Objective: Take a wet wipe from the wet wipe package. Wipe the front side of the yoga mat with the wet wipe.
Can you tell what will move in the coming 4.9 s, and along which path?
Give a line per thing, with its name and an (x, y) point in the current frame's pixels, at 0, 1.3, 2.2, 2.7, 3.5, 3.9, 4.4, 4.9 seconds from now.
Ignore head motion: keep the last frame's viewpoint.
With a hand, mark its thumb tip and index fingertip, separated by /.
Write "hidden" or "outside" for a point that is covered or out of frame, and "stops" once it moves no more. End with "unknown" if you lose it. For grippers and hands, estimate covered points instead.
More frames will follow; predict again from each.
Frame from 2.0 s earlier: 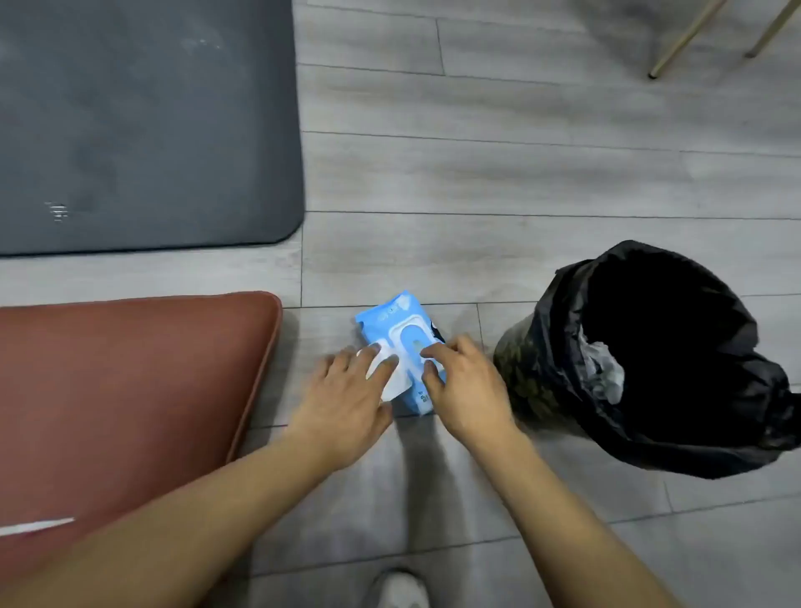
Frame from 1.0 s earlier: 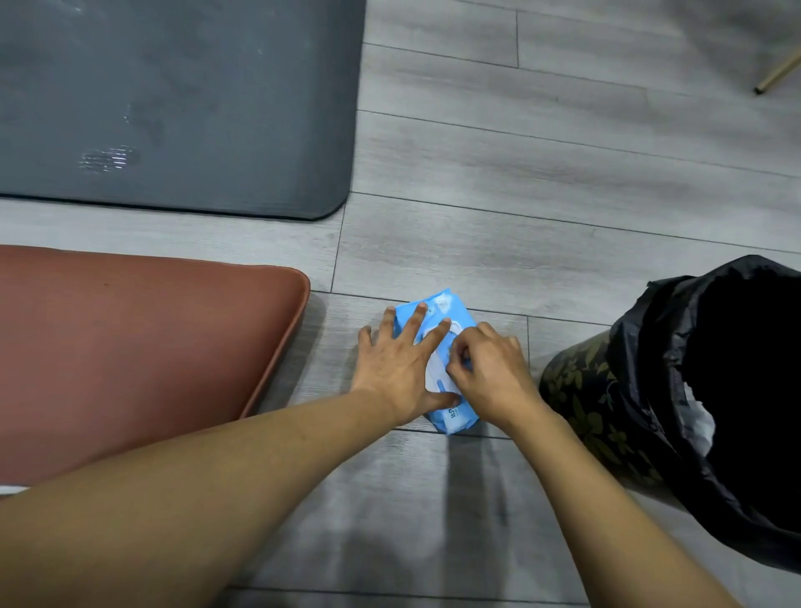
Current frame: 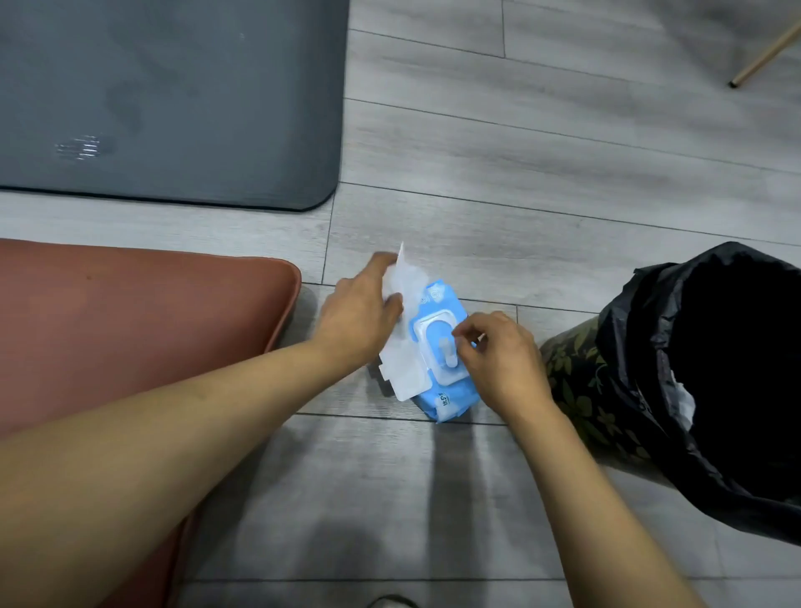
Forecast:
white wet wipe: (448, 347) (467, 278) (320, 259) (304, 266) outside outside outside outside
white wet wipe: (403, 295) (382, 228) (255, 322) hidden hidden hidden hidden hidden
left hand: (394, 293)/(398, 257) (344, 260)/(393, 172) (292, 228)/(302, 152) (235, 226)/(255, 219) unknown
right hand: (460, 337)/(455, 332) (486, 183)/(481, 189) (376, 230)/(318, 256) (313, 240)/(309, 221) outside outside outside outside

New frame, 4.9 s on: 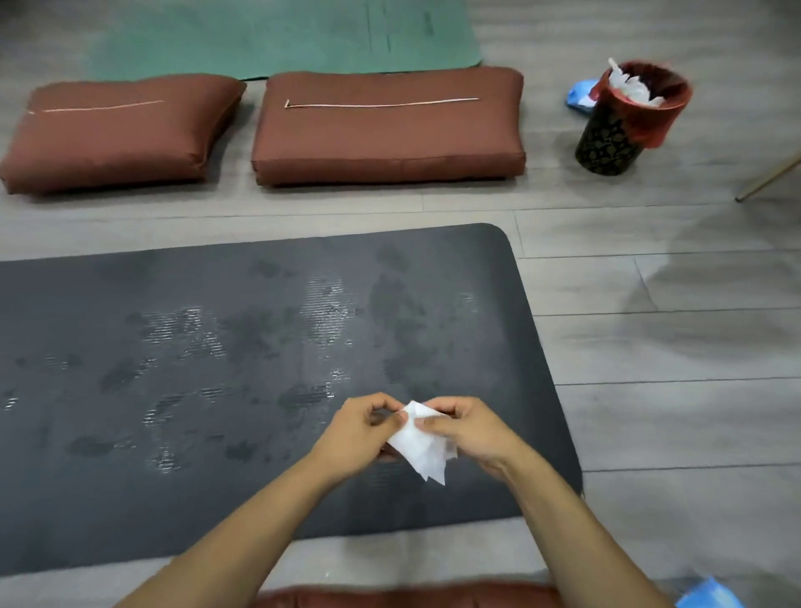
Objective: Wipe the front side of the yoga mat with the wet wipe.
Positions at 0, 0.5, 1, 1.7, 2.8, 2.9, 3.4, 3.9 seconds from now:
white wet wipe: (423, 440) (449, 327) (456, 327) (457, 238) (495, 250) (459, 248) (490, 259) (496, 273)
left hand: (401, 416)/(403, 421) (378, 393)/(379, 389) (380, 315)/(372, 300) stops
right hand: (418, 423)/(411, 416) (460, 335)/(452, 323) (459, 342)/(450, 325) (449, 250)/(446, 242) (495, 265)/(492, 257) (455, 259)/(454, 253) (490, 272)/(484, 264) (493, 287)/(492, 275)

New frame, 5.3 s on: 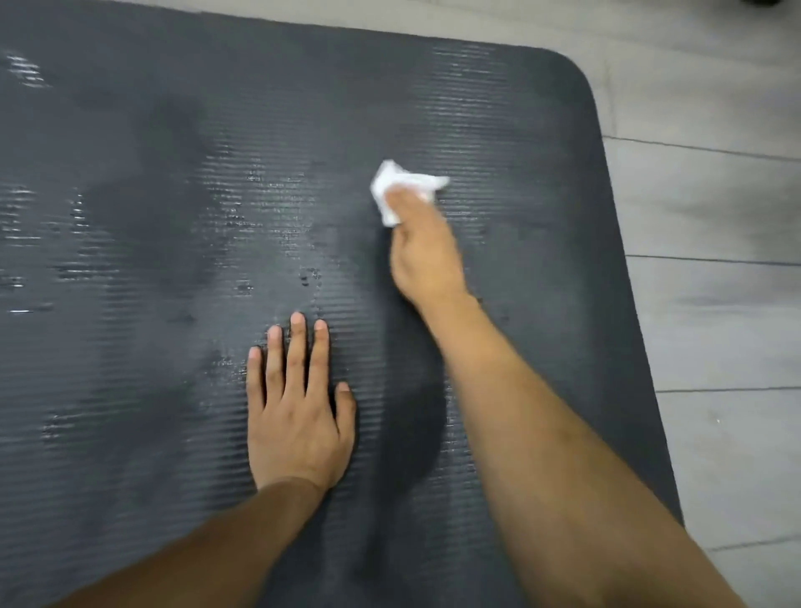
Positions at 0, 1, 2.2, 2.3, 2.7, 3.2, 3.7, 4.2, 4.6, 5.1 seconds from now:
white wet wipe: (402, 189) (595, 262) (605, 337) (629, 346) (413, 367) (370, 438) (413, 456) (525, 479) (599, 506) (561, 578)
left hand: (334, 385)/(310, 329) (336, 382)/(313, 325) outside/(348, 488) outside/(348, 487) outside/(349, 486) outside/(351, 486) outside/(343, 480) outside/(309, 586) outside/(278, 577) outside/(279, 573)
right hand: (403, 224)/(391, 197) (587, 297)/(586, 266) (591, 371)/(573, 365) (615, 380)/(613, 372) (416, 406)/(408, 366) (373, 496)/(349, 447) (421, 504)/(401, 463) (517, 526)/(511, 477) (589, 561)/(581, 505) outside/(546, 572)

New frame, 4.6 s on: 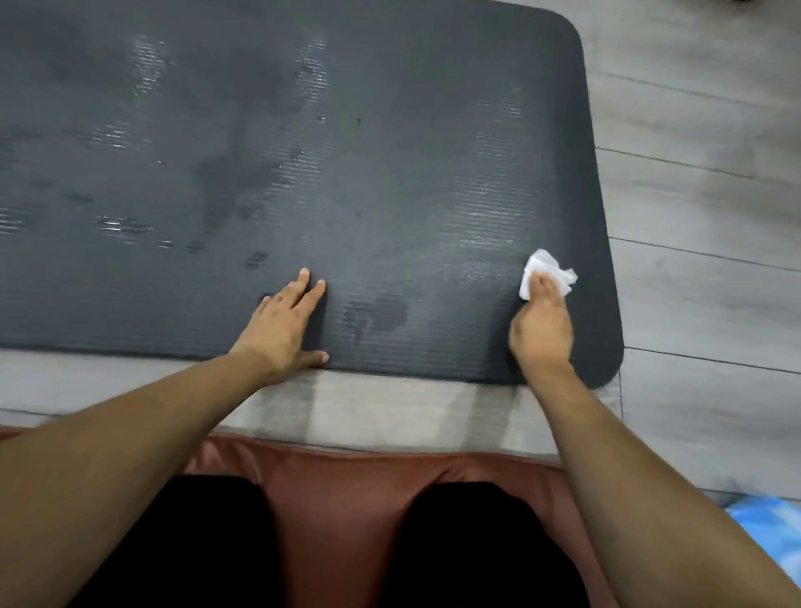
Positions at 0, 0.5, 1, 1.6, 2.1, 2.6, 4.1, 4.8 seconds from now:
white wet wipe: (544, 273) (510, 307) (428, 340) (497, 344) (480, 309) (557, 282) (567, 235) (564, 233)
left hand: (327, 357)/(318, 277) (327, 358)/(319, 275) (328, 359)/(319, 275) (374, 338)/(381, 281) (446, 336)/(444, 292) (467, 339)/(456, 303) (522, 333)/(524, 293) (524, 323)/(521, 296)
right hand: (534, 311)/(534, 282) (513, 341)/(501, 311) (444, 376)/(419, 353) (517, 386)/(493, 353) (507, 328)/(488, 305) (538, 305)/(537, 287) (588, 238)/(579, 234) (580, 228)/(570, 224)

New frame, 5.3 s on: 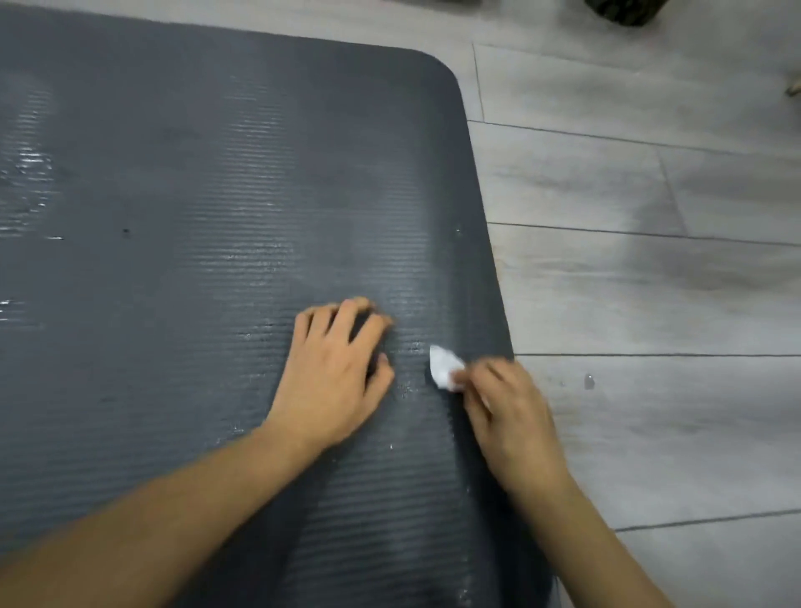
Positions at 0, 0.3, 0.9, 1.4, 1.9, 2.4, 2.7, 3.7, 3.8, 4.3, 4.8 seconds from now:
white wet wipe: (446, 367) (438, 277) (429, 241) (409, 48) (432, 179) (405, 65) (433, 124) (464, 307) (469, 360) (125, 590) (144, 402)
left hand: (379, 355)/(379, 327) (357, 218)/(352, 194) (364, 200)/(364, 168) (363, 198)/(365, 164) (363, 198)/(365, 165) (363, 197)/(365, 165) (363, 196)/(365, 165) (305, 551)/(307, 466) outside/(261, 519) outside/(129, 535) (84, 411)/(104, 355)
right hand: (474, 392)/(464, 383) (459, 273)/(448, 270) (453, 261)/(441, 245) (426, 47)/(417, 49) (456, 194)/(446, 180) (425, 69)/(414, 67) (458, 126)/(446, 122) (495, 340)/(475, 327) (492, 400)/(477, 383) outside (168, 447)/(151, 430)

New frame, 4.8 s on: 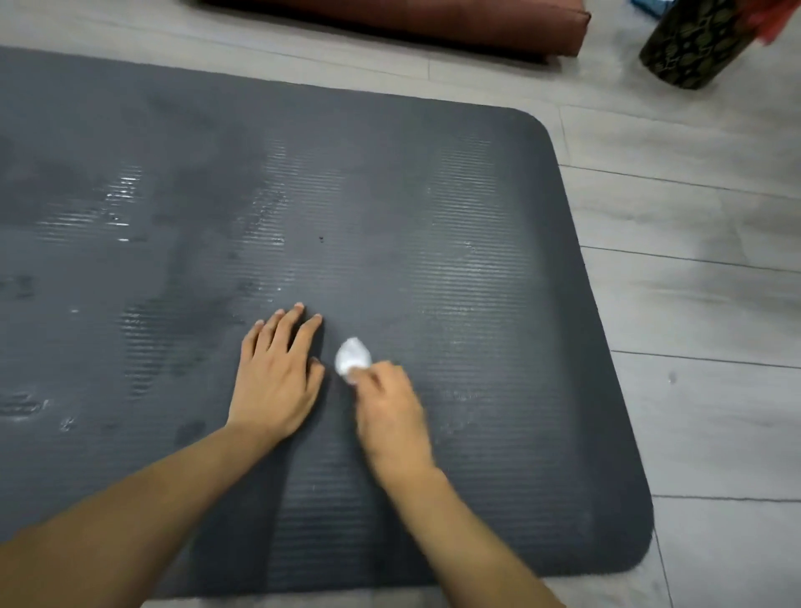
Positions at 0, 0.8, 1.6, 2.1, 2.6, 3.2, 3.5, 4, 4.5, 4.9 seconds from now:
white wet wipe: (353, 359) (469, 175) (325, 160) (339, 157) (289, 140) (318, 124) (347, 68) (207, 83) (240, 82) (216, 75)
left hand: (311, 362)/(311, 327) (299, 243)/(300, 213) (180, 181)/(171, 155) stops
right hand: (367, 392)/(358, 378) (487, 179)/(478, 179) (335, 177)/(327, 161) (349, 164)/(351, 156) (292, 136)/(306, 136) (319, 137)/(327, 129) (358, 73)/(362, 69) (210, 98)/(204, 94) (250, 96)/(245, 95) (221, 86)/(216, 88)

